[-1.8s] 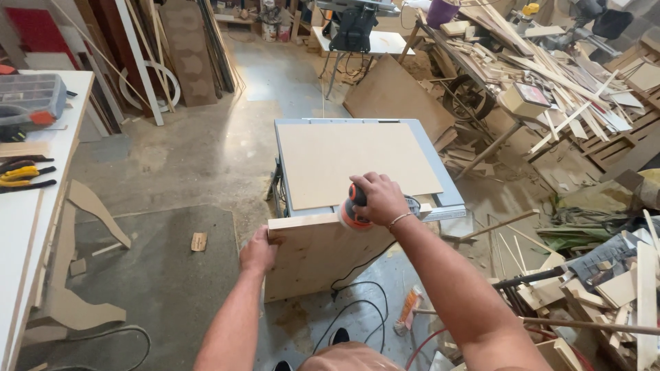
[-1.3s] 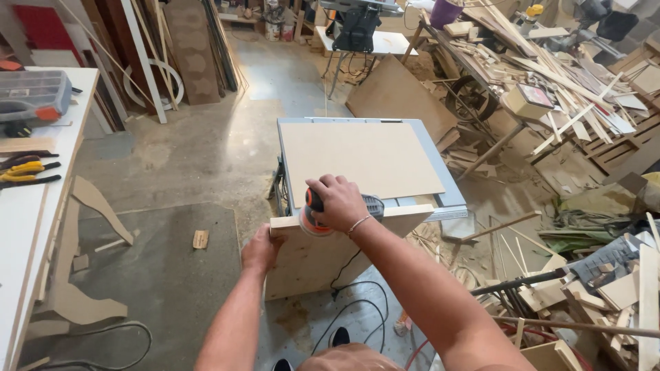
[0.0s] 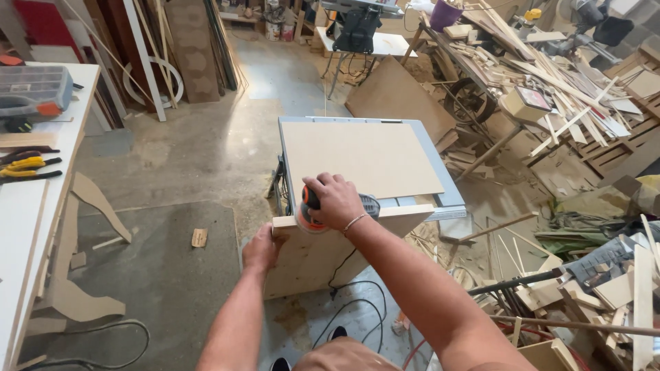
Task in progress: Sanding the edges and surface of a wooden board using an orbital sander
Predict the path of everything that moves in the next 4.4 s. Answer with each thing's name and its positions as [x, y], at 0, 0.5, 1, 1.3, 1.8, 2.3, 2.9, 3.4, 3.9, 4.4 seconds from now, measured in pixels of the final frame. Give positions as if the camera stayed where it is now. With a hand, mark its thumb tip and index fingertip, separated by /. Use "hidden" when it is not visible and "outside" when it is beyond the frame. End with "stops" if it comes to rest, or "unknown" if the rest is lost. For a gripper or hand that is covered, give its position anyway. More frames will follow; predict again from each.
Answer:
orange and black orbital sander: [312, 210] [356, 204] [386, 200] [397, 197] [381, 198] [343, 204] [299, 210] [284, 214] [315, 209] [361, 200]
left hand: [284, 238]/[274, 233] [283, 238]/[277, 234] [283, 239]/[276, 236] [279, 238]/[277, 233] [279, 238]/[275, 232] [283, 236]/[274, 231] [284, 239]/[273, 233] [272, 246]/[272, 237] [282, 237]/[273, 233] [282, 234]/[274, 233]
right hand: [310, 213]/[306, 182] [356, 206]/[353, 176] [387, 203]/[385, 173] [395, 200]/[394, 171] [380, 200]/[377, 171] [342, 207]/[338, 177] [297, 214]/[289, 183] [280, 217]/[273, 186] [311, 212]/[309, 182] [357, 201]/[359, 172]

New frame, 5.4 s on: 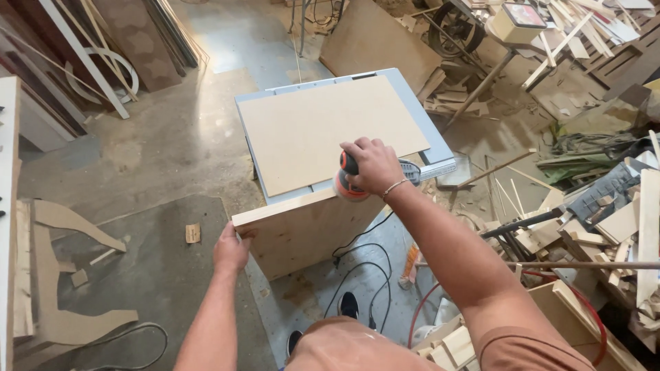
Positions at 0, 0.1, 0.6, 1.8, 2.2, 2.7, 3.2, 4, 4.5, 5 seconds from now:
orange and black orbital sander: [352, 177] [347, 178] [330, 182] [389, 162] [390, 164] [385, 167] [393, 170] [388, 169] [386, 173] [397, 165]
knotty pine board: [305, 232] [306, 231] [310, 231] [322, 227] [324, 227] [331, 229] [331, 228] stops
left hand: [250, 233]/[242, 226] [253, 232]/[236, 219] [303, 215]/[298, 197] [316, 213]/[297, 205] [317, 212]/[308, 186] [340, 206]/[354, 195] [339, 205]/[351, 195] [299, 218]/[281, 211] stops
right hand: [347, 179]/[343, 149] [343, 181]/[338, 151] [329, 186]/[321, 155] [388, 165]/[384, 134] [389, 167]/[384, 137] [385, 171]/[377, 141] [394, 173]/[386, 142] [387, 172]/[381, 141] [386, 176]/[379, 145] [396, 168]/[392, 138]

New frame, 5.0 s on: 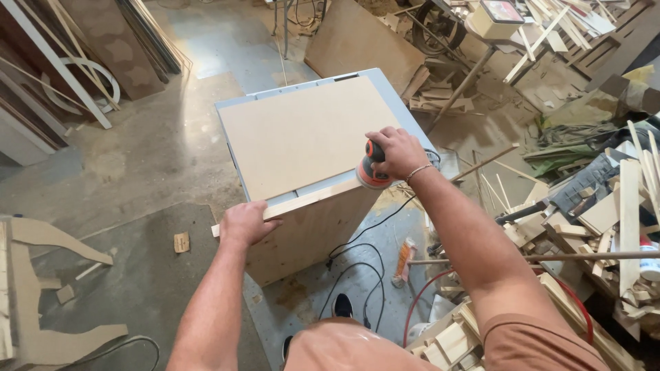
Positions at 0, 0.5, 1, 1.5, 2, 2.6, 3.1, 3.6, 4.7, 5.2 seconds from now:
orange and black orbital sander: [374, 165] [373, 163] [369, 163] [386, 158] [387, 155] [385, 157] [386, 158] [372, 164] [308, 191] [353, 171]
right hand: [374, 168]/[369, 138] [373, 166]/[367, 136] [367, 165]/[362, 134] [383, 160]/[383, 129] [384, 155]/[384, 125] [384, 157]/[383, 128] [383, 159]/[382, 129] [369, 167]/[365, 137] [306, 193]/[296, 164] [349, 173]/[346, 143]

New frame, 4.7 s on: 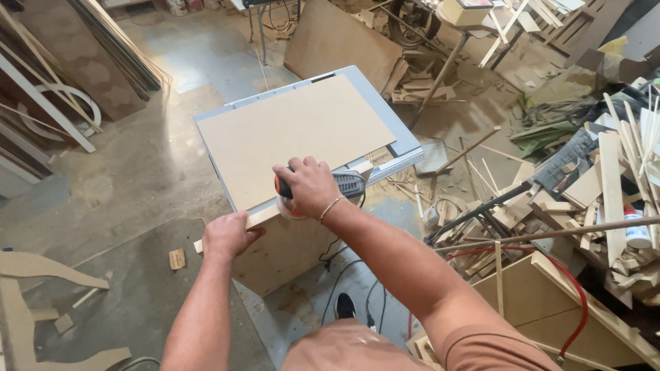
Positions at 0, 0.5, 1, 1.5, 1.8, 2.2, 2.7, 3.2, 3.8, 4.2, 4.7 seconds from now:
orange and black orbital sander: [292, 197] [335, 173] [359, 162] [368, 157] [367, 157] [368, 157] [367, 158] [366, 158] [368, 158] [365, 158] [350, 164]
right hand: [290, 199]/[277, 172] [332, 175]/[325, 146] [356, 162]/[351, 133] [364, 157]/[361, 128] [365, 156]/[361, 128] [365, 157]/[361, 128] [364, 157]/[360, 128] [364, 157]/[360, 128] [366, 157]/[362, 128] [362, 158]/[359, 129] [348, 166]/[341, 137]

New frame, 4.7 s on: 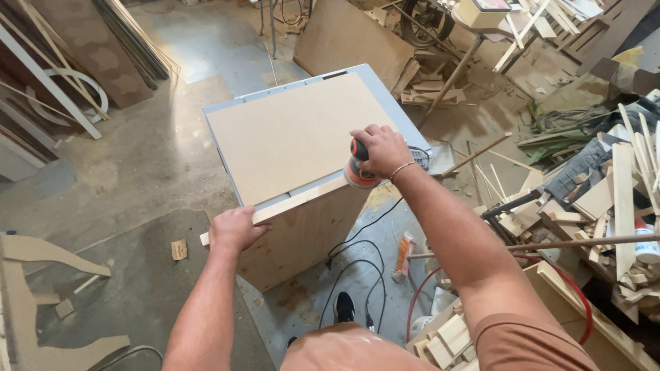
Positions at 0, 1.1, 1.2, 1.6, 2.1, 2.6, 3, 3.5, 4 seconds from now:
orange and black orbital sander: [361, 164] [293, 194] [291, 194] [319, 182] [365, 159] [348, 168] [302, 186] [242, 206] [202, 225]
knotty pine board: [299, 234] [296, 240] [295, 241] [301, 235] [302, 232] [290, 234] [284, 240] [279, 242] [274, 247]
left hand: [267, 229]/[251, 222] [268, 230]/[250, 223] [267, 230]/[250, 223] [268, 227]/[250, 221] [266, 226]/[249, 220] [238, 235]/[214, 217] [229, 251]/[220, 247] [232, 246]/[217, 249] [222, 246]/[217, 250]
right hand: [358, 166]/[353, 135] [289, 196]/[279, 170] [286, 197]/[276, 168] [316, 185]/[308, 155] [361, 161]/[358, 131] [349, 170]/[340, 138] [301, 191]/[289, 157] [242, 213]/[226, 182] [203, 231]/[181, 198]

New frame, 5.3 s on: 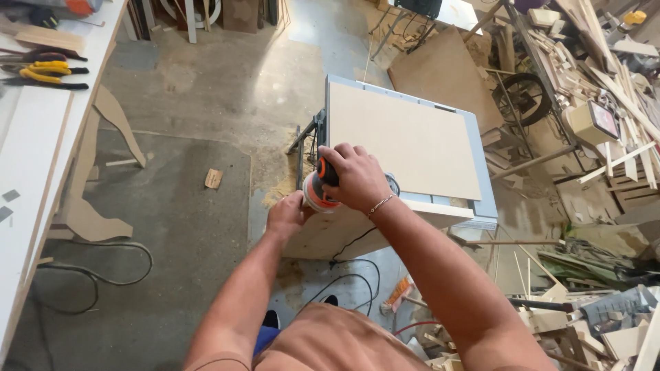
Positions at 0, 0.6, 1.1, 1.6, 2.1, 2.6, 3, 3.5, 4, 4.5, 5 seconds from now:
orange and black orbital sander: [325, 185] [333, 191] [352, 196] [322, 194] [342, 199] [362, 207] [328, 205] [336, 205] [398, 212] [444, 220] [486, 221]
knotty pine board: [351, 229] [349, 234] [347, 236] [346, 235] [348, 240] [349, 243] [349, 244] [349, 244] [353, 245] [379, 249] [397, 243]
left hand: [314, 212]/[303, 205] [312, 214]/[301, 207] [315, 217]/[302, 206] [314, 217]/[302, 207] [312, 222]/[300, 212] [314, 225]/[301, 214] [313, 226]/[301, 215] [312, 227]/[300, 216] [316, 228]/[307, 216] [340, 223]/[339, 211] [385, 229]/[383, 214]
right hand: [326, 190]/[321, 151] [336, 198]/[331, 158] [357, 206]/[352, 159] [324, 200]/[319, 159] [345, 210]/[341, 167] [365, 217]/[363, 175] [329, 210]/[324, 170] [337, 210]/[332, 171] [398, 218]/[402, 180] [440, 222]/[449, 189] [483, 220]/[490, 197]

